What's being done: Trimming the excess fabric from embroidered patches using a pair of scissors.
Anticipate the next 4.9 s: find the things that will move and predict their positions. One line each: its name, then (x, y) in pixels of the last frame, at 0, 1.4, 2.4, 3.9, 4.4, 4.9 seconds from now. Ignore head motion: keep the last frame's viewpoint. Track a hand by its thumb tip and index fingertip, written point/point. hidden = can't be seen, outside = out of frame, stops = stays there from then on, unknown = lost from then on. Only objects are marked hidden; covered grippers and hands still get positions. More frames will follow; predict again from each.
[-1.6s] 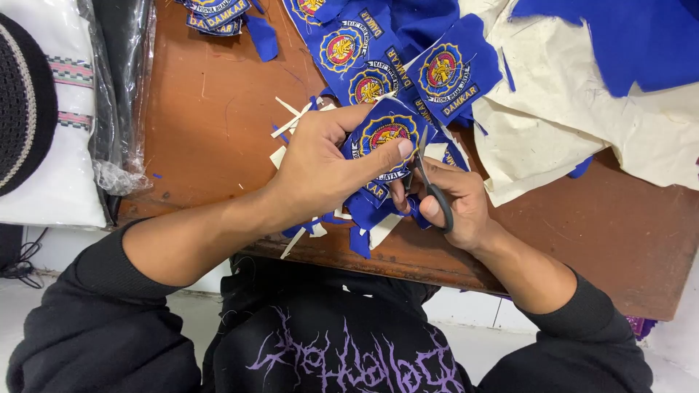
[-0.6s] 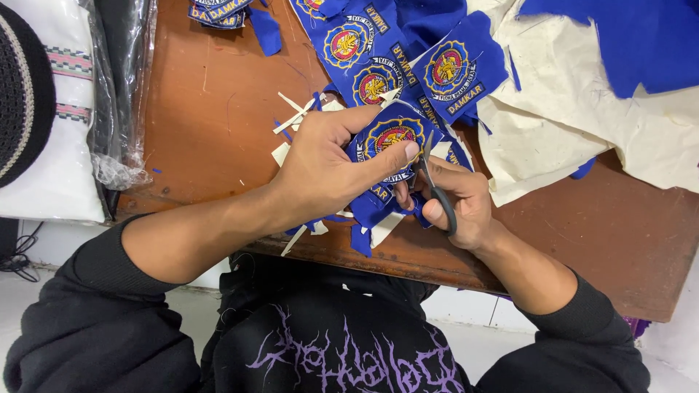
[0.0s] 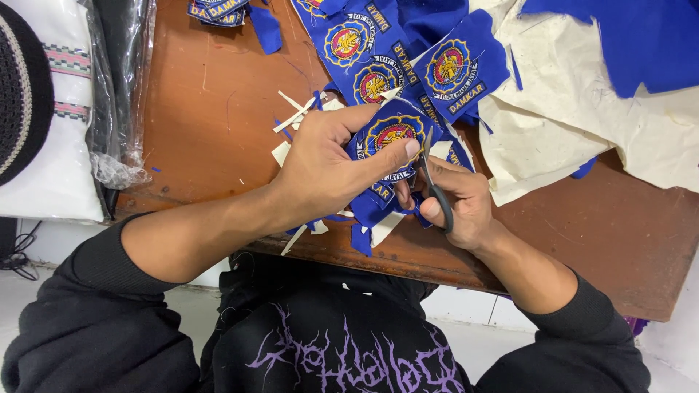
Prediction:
left hand: (413, 142)/(409, 152) (413, 141)/(403, 149) (416, 144)/(387, 165) (414, 145)/(383, 169) (418, 149)/(392, 172) (418, 146)/(396, 172)
right hand: (422, 205)/(405, 200) (418, 204)/(397, 186) (422, 198)/(407, 196) (423, 203)/(401, 191) stops

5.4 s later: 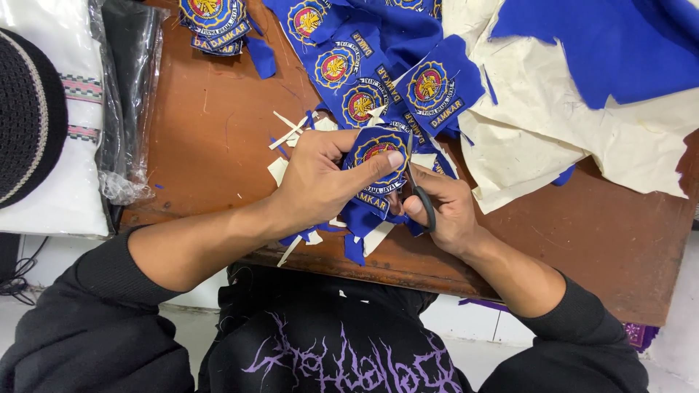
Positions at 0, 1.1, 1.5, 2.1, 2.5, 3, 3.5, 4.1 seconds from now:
left hand: (397, 155)/(385, 179) (385, 158)/(390, 149) (384, 158)/(389, 150) (388, 159)/(392, 148) (387, 149)/(392, 132) (387, 148)/(391, 132) (389, 150)/(394, 136) (390, 155)/(396, 139)
right hand: (407, 202)/(389, 198) (400, 200)/(394, 210) (402, 198)/(388, 194) (403, 201)/(386, 183) (399, 199)/(384, 195) (401, 202)/(381, 188) (404, 204)/(383, 182) (407, 206)/(386, 182)

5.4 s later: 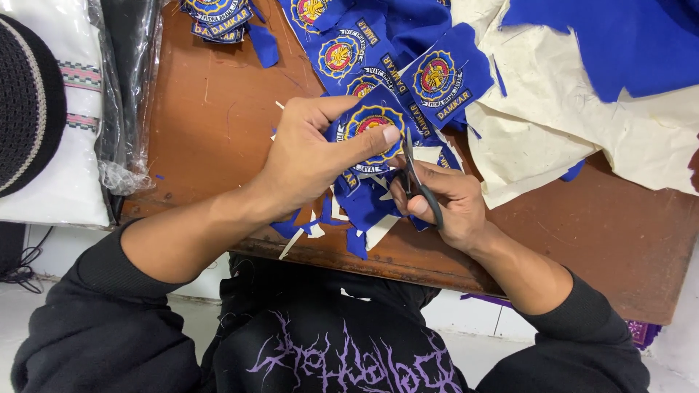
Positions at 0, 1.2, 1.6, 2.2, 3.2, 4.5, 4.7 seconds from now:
blue embroidered DAMKAR patch: (371, 136) (376, 147) (378, 147) (379, 148) (380, 147) (371, 150) (369, 151)
left hand: (395, 129)/(395, 122) (402, 149)/(405, 130) (398, 145)/(400, 133) (402, 147)/(405, 133) (400, 152)/(405, 137) (392, 154)/(399, 138) (393, 157)/(400, 141)
right hand: (408, 200)/(387, 171) (409, 203)/(389, 178) (412, 198)/(387, 178) (411, 198)/(386, 179) (416, 200)/(387, 189) stops

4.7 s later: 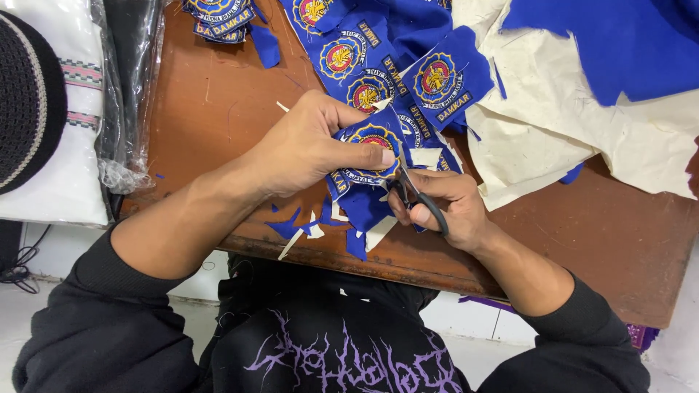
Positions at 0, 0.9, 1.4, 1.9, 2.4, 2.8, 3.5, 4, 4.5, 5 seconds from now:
blue embroidered DAMKAR patch: (370, 152) (380, 158) (384, 160) (383, 162) (384, 163) (385, 164) (385, 163) (381, 163) (378, 168) (380, 171)
left hand: (394, 158)/(401, 142) (398, 162)/(402, 159) (400, 165)/(404, 161) (398, 168)/(403, 162) (401, 168)/(404, 163) (401, 166)/(406, 163) (401, 162)/(404, 161) (398, 152)/(378, 161) (396, 147)/(391, 158) (400, 150)/(393, 163)
right hand: (409, 210)/(384, 193) (415, 210)/(383, 180) (413, 206)/(386, 181) (418, 205)/(398, 186) (410, 203)/(392, 173) (407, 201)/(394, 168) (406, 201)/(388, 187) (406, 203)/(387, 189) (402, 203)/(387, 191) (406, 203)/(390, 194)

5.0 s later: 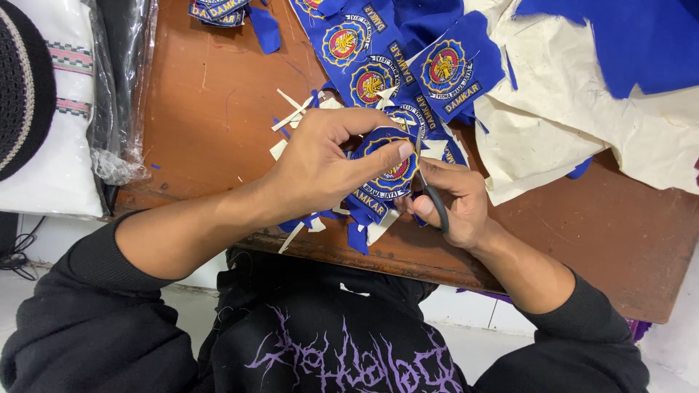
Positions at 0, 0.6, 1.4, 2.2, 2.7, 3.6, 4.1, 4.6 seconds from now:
left hand: (408, 144)/(400, 156) (408, 141)/(401, 152) (409, 152)/(405, 156) (409, 147)/(401, 158) (410, 146)/(402, 155) (408, 145)/(384, 159) (408, 146)/(381, 161) (411, 148)/(396, 158)
right hand: (412, 198)/(395, 188) (413, 199)/(392, 171) (422, 203)/(398, 182) (417, 203)/(393, 175) (417, 201)/(395, 172) (414, 199)/(394, 177) (414, 198)/(397, 179) (415, 199)/(395, 171)

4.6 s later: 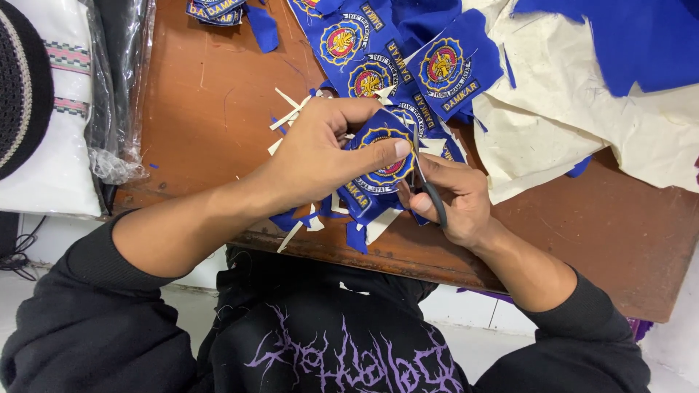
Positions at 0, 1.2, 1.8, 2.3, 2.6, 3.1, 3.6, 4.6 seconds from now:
blue embroidered DAMKAR patch: (381, 155) (384, 147) (382, 146) (380, 146) (380, 146) (378, 144) (369, 145) (377, 149)
left hand: (408, 146)/(394, 156) (406, 137)/(377, 163) (406, 137)/(338, 154) (405, 137)/(336, 153) (405, 137)/(342, 156) (404, 135)/(359, 162) (399, 135)/(379, 160) (404, 139)/(370, 172)
right hand: (413, 197)/(394, 170) (412, 193)/(393, 173) (410, 193)/(397, 185) (410, 193)/(397, 185) (411, 195)/(397, 186) (410, 194)/(399, 191) (405, 200)/(397, 197) (408, 200)/(391, 190)

